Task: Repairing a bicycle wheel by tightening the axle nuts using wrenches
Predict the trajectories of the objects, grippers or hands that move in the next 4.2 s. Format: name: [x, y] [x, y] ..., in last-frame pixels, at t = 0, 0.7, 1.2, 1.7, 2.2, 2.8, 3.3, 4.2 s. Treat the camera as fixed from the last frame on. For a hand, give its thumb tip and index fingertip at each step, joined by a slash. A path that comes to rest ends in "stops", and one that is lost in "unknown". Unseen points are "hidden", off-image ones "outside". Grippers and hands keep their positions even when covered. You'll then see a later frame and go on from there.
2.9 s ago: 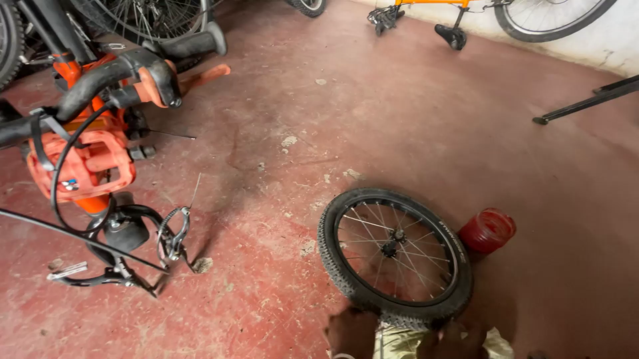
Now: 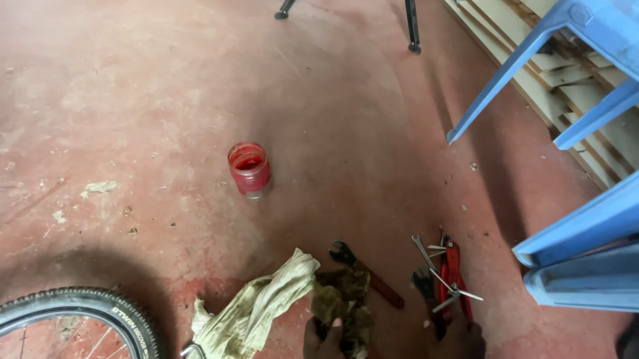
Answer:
black cone wrench with red handle: [366, 274] [366, 274] [347, 265] [316, 287] [321, 300] [310, 307] [297, 303] [245, 308]
gray cone wrench with red handle: [432, 302] [408, 272] [367, 270] [368, 289] [440, 288] [345, 309] [344, 320] [349, 340]
dark olive greasy rag: [343, 307] [376, 331] [376, 331] [376, 331] [400, 342] [400, 312] stops
left hand: [337, 323]/[327, 310] [355, 346]/[354, 341] [338, 319]/[343, 317] [327, 292]/[332, 278] [314, 293]/[324, 277] [307, 291]/[317, 278] [293, 289]/[302, 278] [270, 310]/[251, 303]
right hand: [430, 330]/[451, 314] [401, 278]/[423, 267] [363, 288]/[376, 281] [354, 304]/[344, 289] [427, 291]/[437, 282] [340, 284]/[329, 282] [335, 298]/[322, 296] [350, 347]/[347, 339]

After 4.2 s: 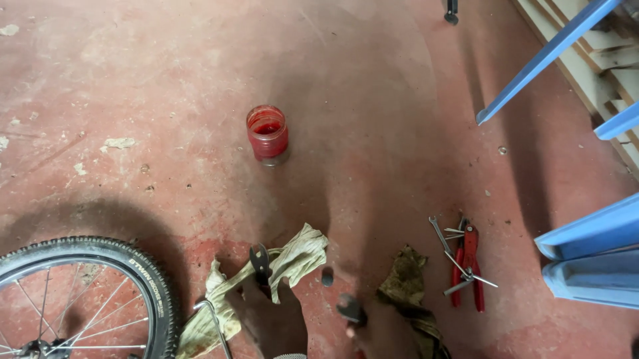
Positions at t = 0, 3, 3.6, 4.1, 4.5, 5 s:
black cone wrench with red handle: [264, 279] outside outside outside outside outside
gray cone wrench with red handle: [355, 324] hidden hidden outside stops
silver combination wrench: hidden hidden hidden outside outside [385, 358]
left hand: [285, 285]/[267, 276] outside outside outside outside outside
right hand: [357, 331]/[355, 324] outside [221, 341]/[216, 354] [351, 356]/outside outside unknown

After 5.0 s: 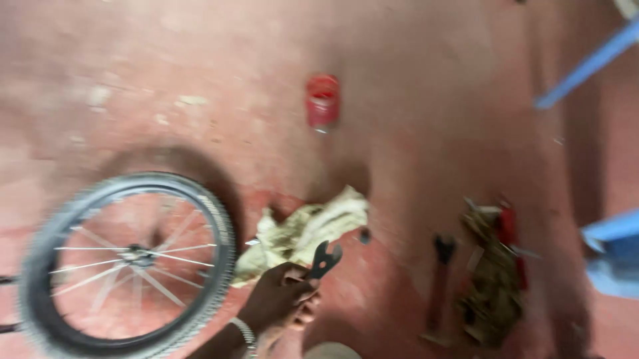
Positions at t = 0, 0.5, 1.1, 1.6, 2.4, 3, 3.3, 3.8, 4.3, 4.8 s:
black cone wrench with red handle: [309, 281] [98, 280] [86, 288] [82, 288] [66, 280] [52, 290] [58, 289] [62, 264] [90, 303] [86, 297]
silver combination wrench: [402, 281] [263, 230] [57, 240] [62, 239] [62, 256] [90, 262] [85, 253] [61, 273] [76, 274] [78, 259]
left hand: [312, 286]/[311, 286] [100, 291]/[100, 278] [85, 293]/[95, 281] [95, 284]/[88, 278] [84, 270]/[91, 264] [68, 280]/[80, 275] [73, 278]/[81, 275] [69, 272]/[77, 258] [71, 286]/[81, 285] [90, 292]/[97, 277]

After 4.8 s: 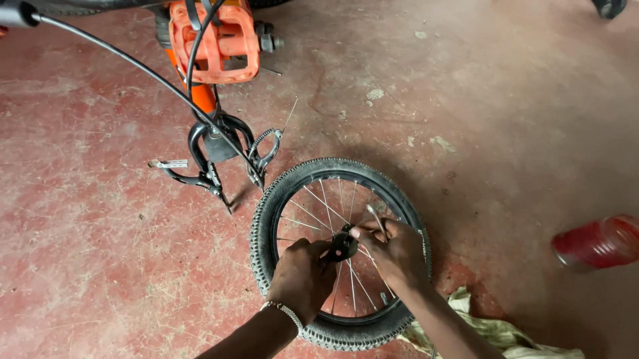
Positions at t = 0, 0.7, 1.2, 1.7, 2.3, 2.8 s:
black cone wrench with red handle: [321, 259] [311, 254] [312, 217] [327, 208] [324, 263] [314, 257]
silver combination wrench: [387, 239] [387, 230] [385, 240] [386, 247] [389, 257] [391, 272]
left hand: [331, 259]/[336, 249] [324, 253]/[335, 241] [309, 231]/[326, 223] [321, 218]/[340, 219] [315, 270]/[324, 236] [324, 277]/[320, 239]
right hand: [357, 235]/[362, 233] [360, 234]/[359, 237] [352, 239]/[358, 240] [353, 238]/[359, 240] [359, 239]/[358, 245] [375, 270]/[372, 272]

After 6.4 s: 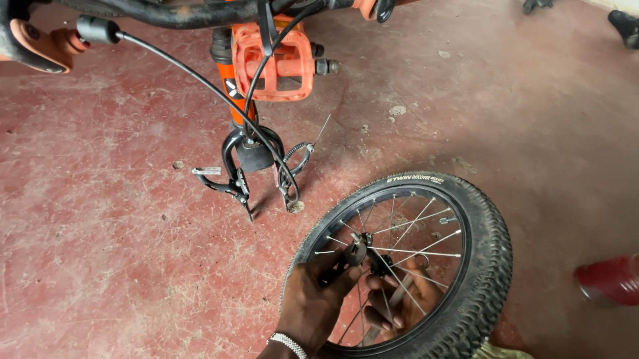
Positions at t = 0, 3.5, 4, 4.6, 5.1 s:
small bicycle wheel: [399, 269] [391, 248] [409, 247] [411, 293] [402, 287]
black cone wrench with red handle: [337, 269] [356, 305] [347, 298] [358, 310] [459, 345]
silver combination wrench: [401, 289] hidden [411, 279] [528, 343] outside
left hand: [356, 275]/[347, 257] [340, 282]/[350, 277] [345, 275]/[349, 267] [374, 252]/[384, 270] [525, 342]/[511, 336]
right hand: [419, 306]/[397, 330] [385, 331]/[376, 327] [386, 255]/[373, 255] [531, 279]/[501, 292] outside

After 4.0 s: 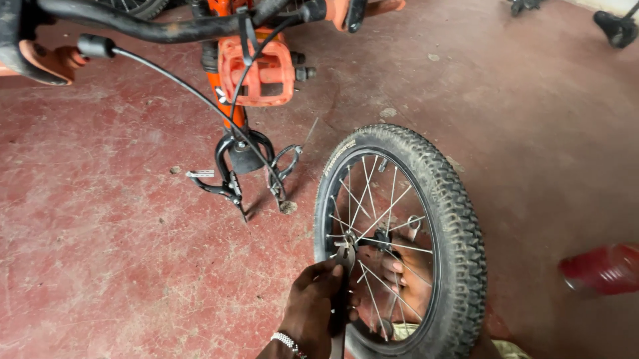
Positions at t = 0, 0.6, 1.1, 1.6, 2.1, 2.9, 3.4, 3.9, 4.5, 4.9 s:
small bicycle wheel: [399, 244] [402, 289] [395, 284] [395, 284] [395, 284] [395, 284] [395, 284] [395, 284] [395, 292] [392, 297]
black cone wrench with red handle: [340, 294] [353, 306] [450, 337] outside outside outside hidden hidden hidden hidden
gray cone wrench with red handle: hidden hidden outside outside outside [397, 289] [333, 321] [360, 290] [359, 279] [365, 288]
silver combination wrench: [401, 274] [515, 333] outside outside outside outside [470, 339] [442, 331] [453, 248] [432, 267]
left hand: [336, 271]/[340, 264] [366, 249]/[375, 267] [509, 331]/[497, 326] outside outside [444, 298]/[453, 311] [375, 296]/[368, 294] [389, 303]/[382, 283] [379, 300]/[380, 281] [390, 309]/[387, 286]
right hand: [378, 252]/[365, 253] [516, 272]/[489, 285] outside outside outside outside/[473, 352] [421, 317]/[430, 320] [422, 320]/[421, 327] [431, 271]/[432, 272] [396, 269]/[398, 266]

